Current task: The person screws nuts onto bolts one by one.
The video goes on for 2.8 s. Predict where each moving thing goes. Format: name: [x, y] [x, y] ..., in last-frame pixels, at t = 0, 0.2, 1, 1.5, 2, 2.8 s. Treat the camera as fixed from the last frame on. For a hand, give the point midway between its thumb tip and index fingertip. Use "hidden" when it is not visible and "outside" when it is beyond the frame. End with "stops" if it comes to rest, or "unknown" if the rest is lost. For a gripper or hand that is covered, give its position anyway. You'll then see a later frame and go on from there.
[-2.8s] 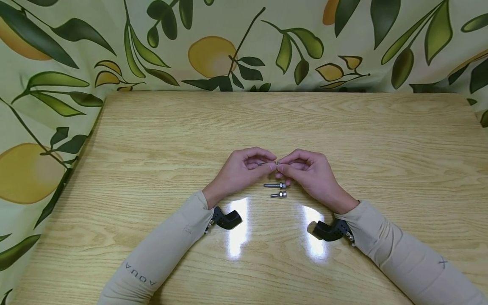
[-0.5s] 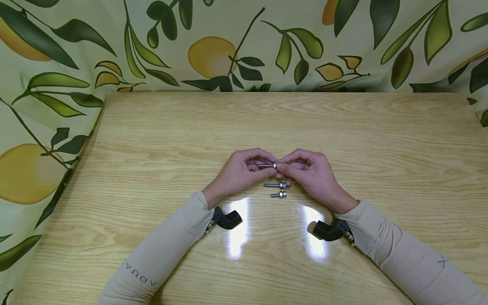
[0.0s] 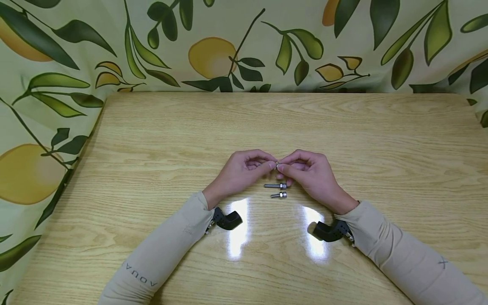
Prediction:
left hand: [279, 165] [279, 165] [279, 165] [280, 169] [270, 166] [269, 173]

